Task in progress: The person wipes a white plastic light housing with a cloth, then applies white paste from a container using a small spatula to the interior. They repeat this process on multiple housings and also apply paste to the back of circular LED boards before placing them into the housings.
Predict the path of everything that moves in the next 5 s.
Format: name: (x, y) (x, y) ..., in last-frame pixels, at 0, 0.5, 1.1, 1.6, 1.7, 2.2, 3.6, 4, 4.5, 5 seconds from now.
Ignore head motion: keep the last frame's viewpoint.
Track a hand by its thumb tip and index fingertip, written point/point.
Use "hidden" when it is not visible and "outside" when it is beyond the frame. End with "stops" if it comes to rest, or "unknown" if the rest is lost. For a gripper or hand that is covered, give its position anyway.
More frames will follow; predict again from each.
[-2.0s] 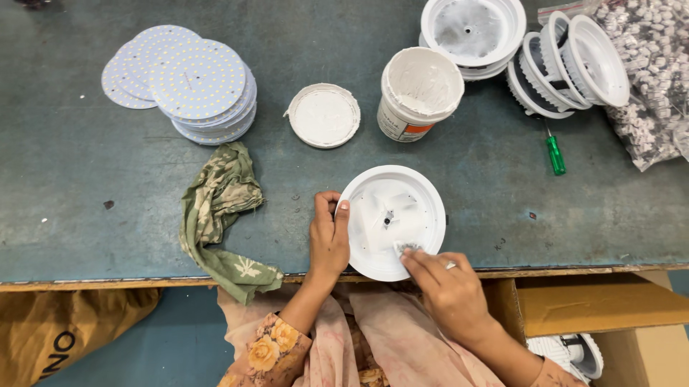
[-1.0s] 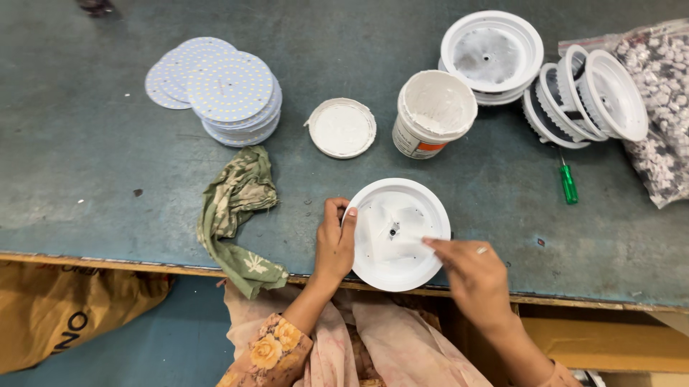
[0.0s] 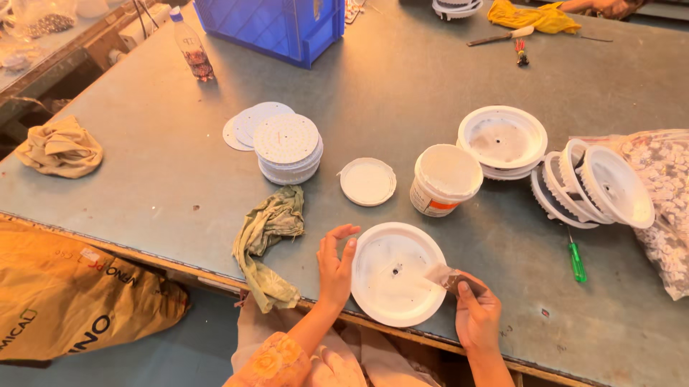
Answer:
small metal spatula: (450, 278) (453, 285) (478, 275) (445, 168) (443, 172) (445, 177) (352, 275) (473, 183) (440, 177) (419, 174)
round LED board: (285, 139) (293, 137) (256, 140) (278, 248) (277, 249) (277, 248) (319, 220) (276, 252) stops
left hand: (356, 242)/(350, 227) (320, 151)/(291, 98) (267, 132)/(246, 91) (233, 245)/(277, 218) (234, 242)/(277, 217) (234, 241)/(280, 216) (294, 226)/(289, 180) (226, 242)/(274, 209) (233, 244)/(276, 213) (233, 247)/(273, 213)
right hand: (463, 286)/(458, 275) (468, 290)/(462, 279) (499, 279)/(495, 266) (439, 171)/(440, 171) (436, 171)/(435, 172) (442, 177)/(436, 174) (371, 295)/(363, 277) (487, 195)/(480, 178) (438, 169)/(430, 166) (429, 180)/(424, 179)

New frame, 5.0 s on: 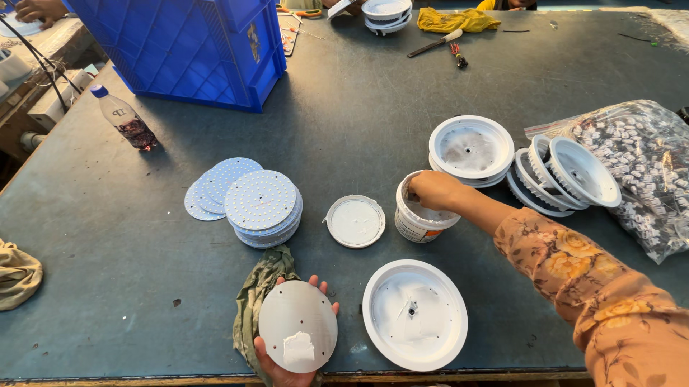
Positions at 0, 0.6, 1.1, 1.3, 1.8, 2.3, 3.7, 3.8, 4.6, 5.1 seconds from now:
small metal spatula: (411, 195) (418, 208) (430, 199) (436, 195) (453, 183) (376, 288) (373, 301) (372, 297) (379, 298) (379, 335)
round LED board: (298, 326) (297, 327) (298, 330) (297, 330) (298, 320) (349, 277) (349, 294) (352, 296) (356, 296) (343, 289)
left hand: (255, 337)/(282, 280) (256, 337)/(281, 281) (258, 340)/(282, 284) (257, 342)/(281, 285) (253, 327)/(286, 273) (301, 277)/(330, 229) (328, 320)/(320, 238) (334, 325)/(322, 239) (357, 333)/(320, 243) (335, 310)/(305, 244)
right hand: (423, 199)/(417, 198) (422, 211)/(415, 210) (422, 208)/(404, 213) (430, 209)/(421, 213) (469, 184)/(457, 175) (407, 310)/(396, 295) (408, 312)/(393, 296) (407, 309)/(390, 293) (407, 306)/(394, 293) (409, 343)/(400, 334)

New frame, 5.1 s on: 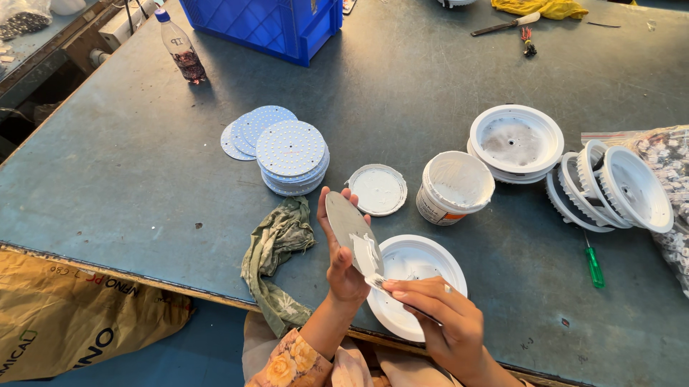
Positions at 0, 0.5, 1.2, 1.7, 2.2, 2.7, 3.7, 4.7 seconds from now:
small metal spatula: (380, 284) (374, 262) (380, 285) (389, 261) (417, 263) (433, 235) (393, 250) (388, 284)
round LED board: (354, 236) (354, 237) (350, 236) (362, 241) (365, 246) (398, 259) (390, 252) (361, 242)
left hand: (344, 251)/(327, 190) (330, 243)/(333, 190) (319, 235)/(328, 193) (333, 246)/(348, 188) (326, 233)/(363, 195) (375, 273)/(395, 201) (374, 259)/(381, 200) (320, 220)/(373, 197)
right hand: (407, 298)/(400, 286) (403, 280)/(389, 264) (410, 301)/(402, 285) (419, 274)/(404, 256) (442, 275)/(433, 260) (450, 249)/(448, 233) (415, 273)/(410, 253) (417, 299)/(406, 285)

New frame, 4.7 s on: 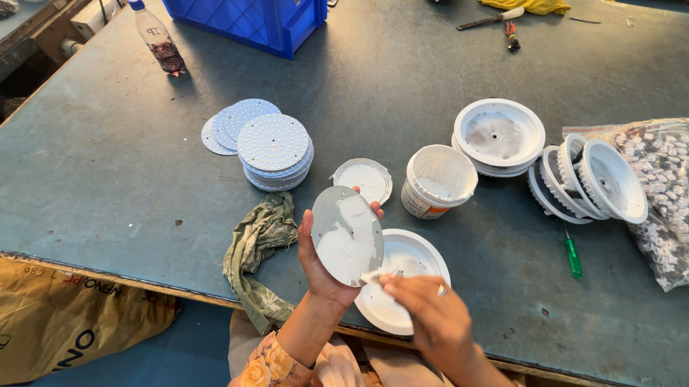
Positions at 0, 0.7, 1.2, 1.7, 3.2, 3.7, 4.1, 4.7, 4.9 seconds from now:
small metal spatula: (374, 277) (369, 274) (381, 225) (384, 250) (407, 225) (385, 249) (378, 232) (358, 219) (351, 255)
round LED board: (347, 235) (345, 241) (355, 243) (359, 241) (390, 248) (376, 241) (373, 239) (362, 219) (354, 226)
left hand: (304, 213)/(358, 190) (300, 215)/(360, 193) (314, 217)/(371, 195) (319, 216)/(369, 195) (378, 255)/(380, 192) (356, 238)/(367, 189) (348, 236)/(366, 188) (337, 227)/(358, 183) (319, 223)/(347, 178)
right hand: (403, 292)/(391, 278) (389, 300)/(374, 283) (408, 242)/(395, 227) (414, 268)/(400, 251) (415, 235)/(412, 217) (415, 261)/(407, 243) (408, 246)/(396, 230) (380, 248)/(370, 226) (388, 273)/(376, 255)

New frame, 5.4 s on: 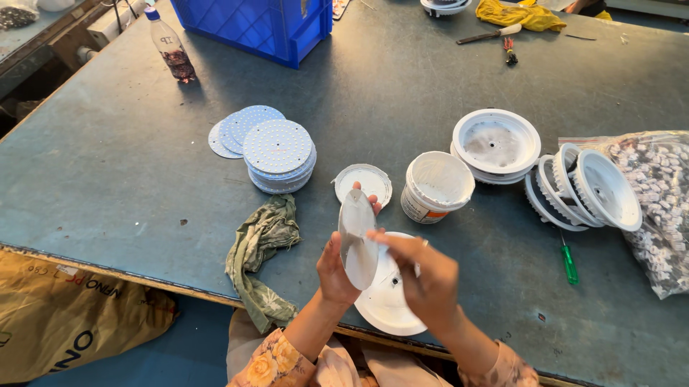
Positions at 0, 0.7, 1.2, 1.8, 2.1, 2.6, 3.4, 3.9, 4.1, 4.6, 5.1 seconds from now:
small metal spatula: (366, 235) (365, 244) (385, 228) (477, 260) (481, 272) (486, 274) (486, 273) (507, 277) (498, 284) (401, 305) (388, 302)
round LED board: (357, 239) (362, 236) (366, 243) (394, 258) (406, 280) stops
green patterned cloth: (259, 256) (259, 256) (259, 256) (259, 256) (259, 256) (259, 256) (259, 256) (259, 256) (273, 239) (361, 270) (342, 238)
left hand: (332, 235)/(356, 189) (330, 226)/(356, 191) (332, 229)/(366, 193) (402, 284)/(397, 214) (419, 316)/(425, 248) (431, 319)/(437, 253) (423, 325)/(422, 281) (341, 260)/(337, 233) (277, 255)/(270, 233) (359, 245)/(360, 244) (343, 217)/(328, 207)
right hand: (393, 243)/(383, 228) (387, 267)/(376, 249) (412, 251)/(401, 231) (494, 269)/(487, 259) (500, 280)/(499, 278) (501, 280)/(501, 276) (503, 280)/(502, 276) (515, 278)/(497, 256) (503, 277)/(475, 249) (411, 276)/(370, 255) (407, 276)/(377, 254)

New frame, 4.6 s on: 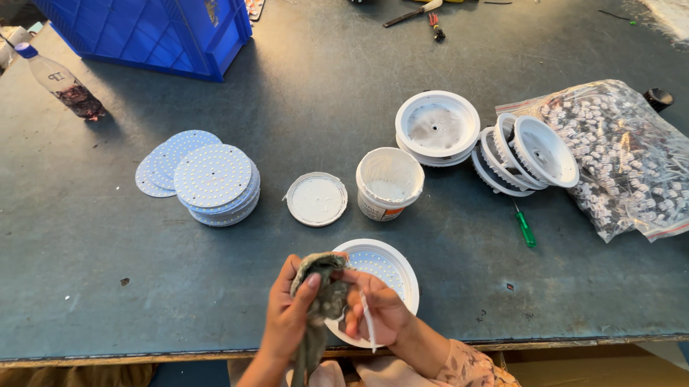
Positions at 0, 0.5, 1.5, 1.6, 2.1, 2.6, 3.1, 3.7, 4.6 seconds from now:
small metal spatula: (368, 321) (355, 322) (407, 232) (410, 230) (436, 238) (452, 244) (454, 255) (464, 247) (467, 265)
green patterned cloth: (319, 299) (291, 271) (306, 274) (290, 278) (260, 304) stops
left hand: (312, 272)/(314, 270) (292, 244)/(272, 237) (311, 256)/(299, 243) (291, 253)/(285, 242) (185, 241)/(222, 218) (307, 259)/(302, 268) (297, 247)/(301, 252) (314, 264)/(310, 262) (294, 270)/(292, 266)
right hand: (372, 291)/(329, 275) (368, 292)/(335, 272) (415, 236)/(400, 223) (423, 235)/(408, 221) (446, 244)/(437, 232) (464, 250)/(458, 245) (470, 259)/(464, 255) (477, 251)/(472, 246) (483, 262)/(478, 258)

